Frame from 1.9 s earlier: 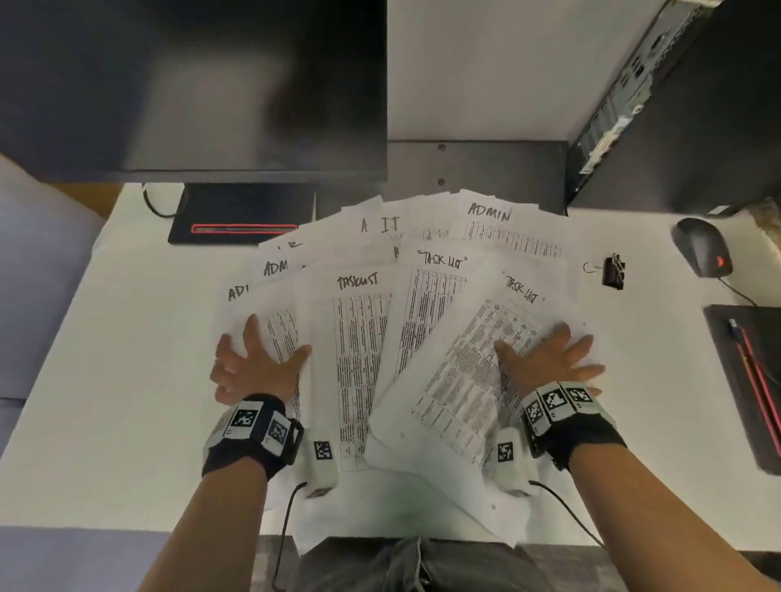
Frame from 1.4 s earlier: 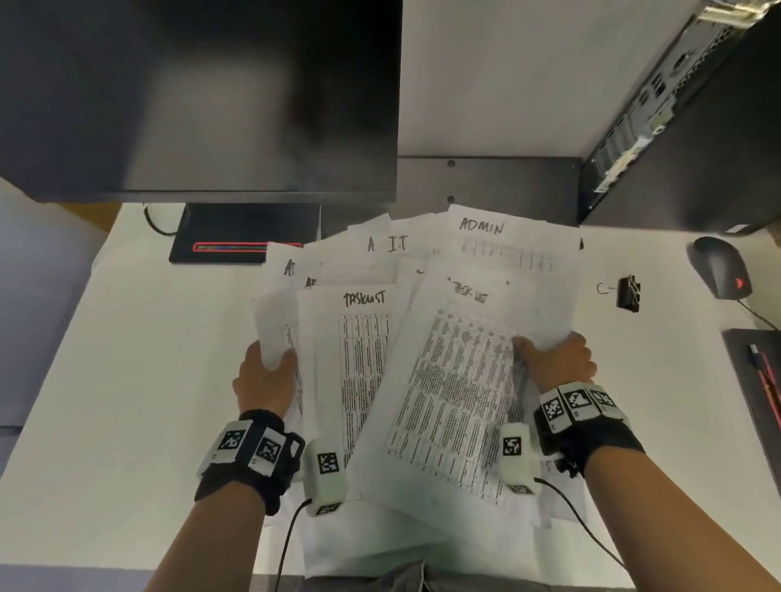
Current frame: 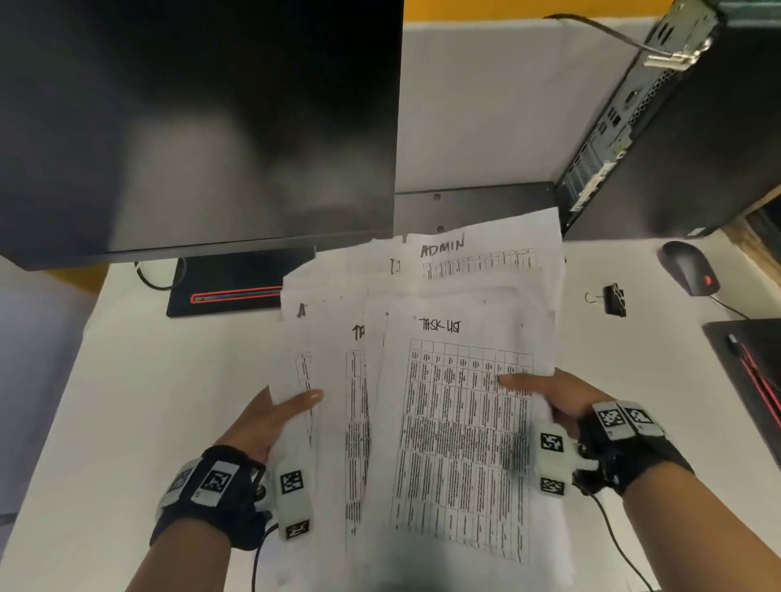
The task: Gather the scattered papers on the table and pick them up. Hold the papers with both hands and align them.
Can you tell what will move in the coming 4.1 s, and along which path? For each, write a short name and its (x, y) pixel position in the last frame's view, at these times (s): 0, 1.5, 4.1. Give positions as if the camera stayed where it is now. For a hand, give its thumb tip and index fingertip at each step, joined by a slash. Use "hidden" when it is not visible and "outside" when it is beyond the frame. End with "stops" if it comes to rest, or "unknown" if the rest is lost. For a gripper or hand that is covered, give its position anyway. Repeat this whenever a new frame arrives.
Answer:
stack of printed papers: (421, 403) (547, 200) hidden
left hand: (328, 395)/(322, 382) (412, 313)/(386, 280) unknown
right hand: (505, 379)/(515, 383) (616, 287)/(599, 253) unknown

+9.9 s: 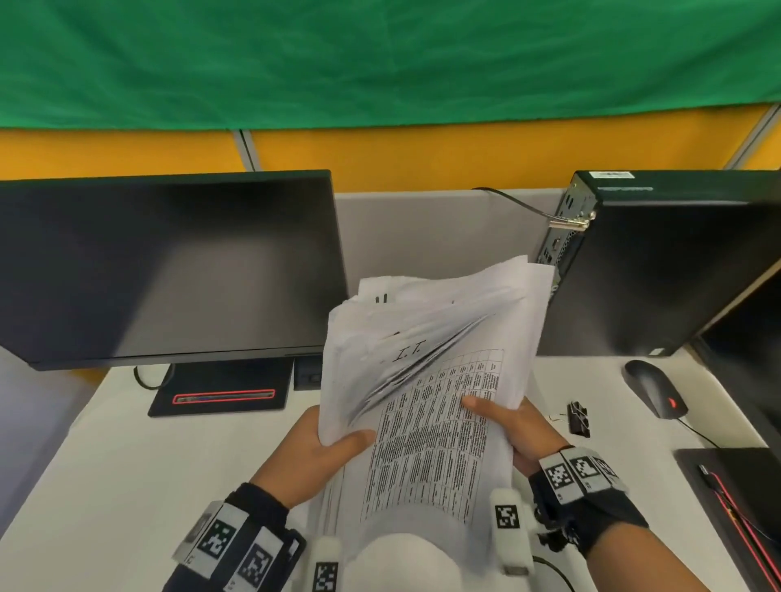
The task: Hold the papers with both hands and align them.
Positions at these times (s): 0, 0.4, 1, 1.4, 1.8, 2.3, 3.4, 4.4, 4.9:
stack of printed papers: (427, 403) (435, 392) (424, 421) (420, 429) (429, 445) (568, 510) (525, 506) (433, 495) (442, 362)
printed sheet marked H.R.: hidden hidden hidden hidden hidden (451, 410) (450, 353) (420, 508) (441, 387)
left hand: (380, 432)/(385, 399) (351, 447)/(363, 391) (359, 446)/(354, 387) (364, 449)/(303, 396) (368, 418)/(308, 354) (437, 514)/(454, 441) (372, 403)/(366, 374) (360, 465)/(359, 448) (346, 405)/(345, 370)
right hand: (461, 400)/(456, 378) (509, 443)/(482, 410) (477, 449)/(478, 408) (461, 457)/(467, 409) (479, 442)/(479, 404) (624, 491)/(629, 493) (549, 470)/(547, 470) (504, 493)/(489, 490) unknown

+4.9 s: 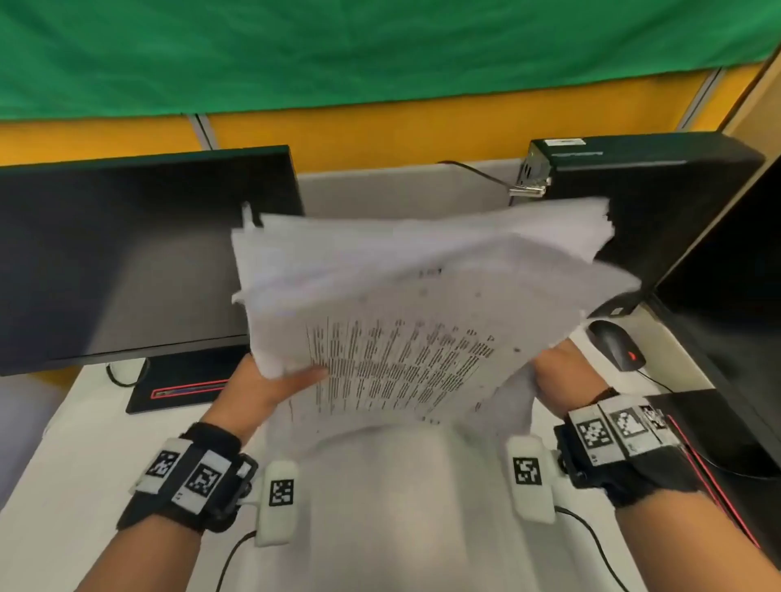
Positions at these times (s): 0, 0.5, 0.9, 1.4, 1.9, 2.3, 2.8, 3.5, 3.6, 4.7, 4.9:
stack of printed papers: (415, 330) (406, 361) (409, 362) (404, 369) (416, 357) (410, 365) (397, 363) (406, 361) (406, 363) (397, 345) (401, 361)
printed sheet marked H.R.: (415, 354) (409, 379) (409, 374) (405, 379) (416, 373) (411, 379) (397, 376) (407, 373) (406, 373) (398, 357) (402, 373)
left hand: (324, 378)/(321, 345) (344, 368)/(338, 345) (345, 365)/(340, 351) (352, 382)/(342, 341) (364, 379)/(353, 354) (350, 389)/(333, 358) (352, 389)/(340, 362) (351, 388)/(344, 361) (354, 389)/(347, 361) (341, 373)/(335, 345) (351, 393)/(341, 361)

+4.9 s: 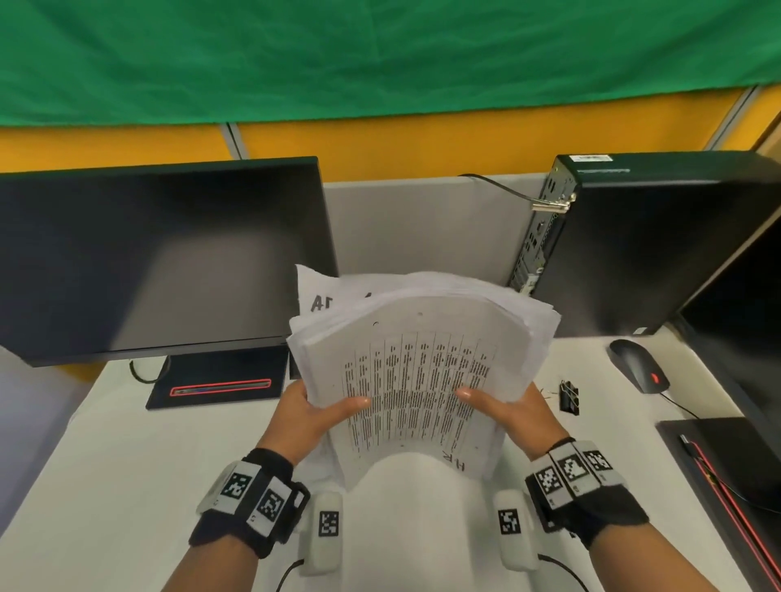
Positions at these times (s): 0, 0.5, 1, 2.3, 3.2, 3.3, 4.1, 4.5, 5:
stack of printed papers: (417, 372) (419, 381) (426, 385) (431, 377) (417, 362) (420, 372) (429, 378) (446, 365) (441, 382)
printed sheet marked H.R.: (417, 385) (419, 396) (428, 401) (457, 407) (417, 375) (420, 384) (428, 393) (442, 376) (441, 395)
left hand: (366, 402)/(357, 369) (322, 289)/(288, 265) (285, 321)/(316, 311) (309, 408)/(307, 384) (355, 347)/(343, 316) (363, 370)/(350, 336) (381, 374)/(372, 337) (383, 359)/(374, 327) (388, 377)/(372, 334)
right hand: (457, 391)/(461, 358) (461, 401)/(466, 370) (474, 399)/(476, 381) (477, 387)/(474, 371) (479, 372)/(470, 354) (475, 384)/(475, 355) (489, 338)/(482, 321) (551, 314)/(522, 307) (556, 298)/(530, 310)

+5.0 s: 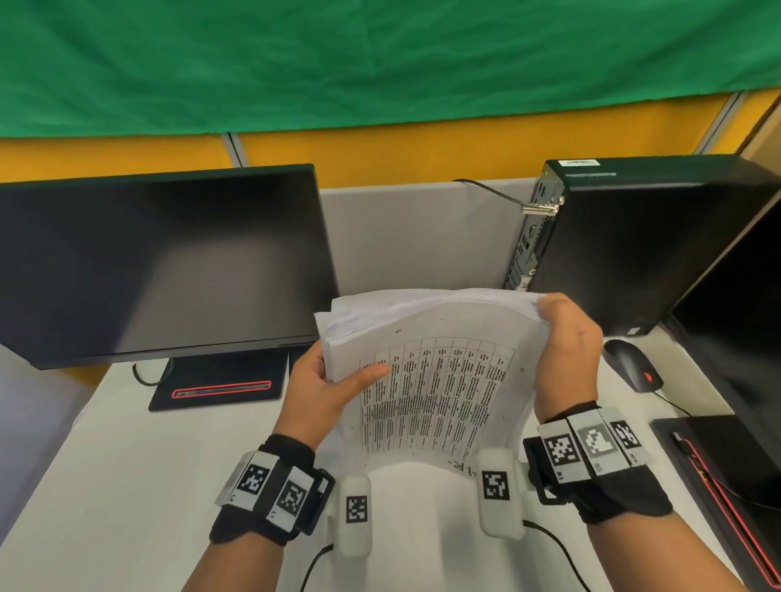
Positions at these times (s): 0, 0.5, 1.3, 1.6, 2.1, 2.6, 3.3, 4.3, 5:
stack of printed papers: (433, 378) (439, 378) (429, 372) (429, 372) (426, 374) (435, 358) (401, 363) (394, 370) (405, 387)
printed sheet marked H.R.: (433, 391) (435, 388) (424, 386) (423, 385) (424, 386) (432, 371) (401, 371) (391, 392) (399, 407)
left hand: (382, 373)/(368, 333) (382, 367)/(374, 342) (387, 377)/(373, 345) (351, 274)/(332, 259) (304, 271)/(304, 258) (372, 359)/(346, 323) (354, 336)/(361, 328) (303, 397)/(292, 370) (312, 413)/(302, 387)
right hand: (543, 297)/(519, 308) (517, 325)/(536, 307) (473, 357)/(477, 338) (470, 359)/(473, 338) (471, 359)/(473, 341) (481, 345)/(477, 330) (518, 336)/(521, 289) (487, 373)/(477, 346) (491, 395)/(493, 370)

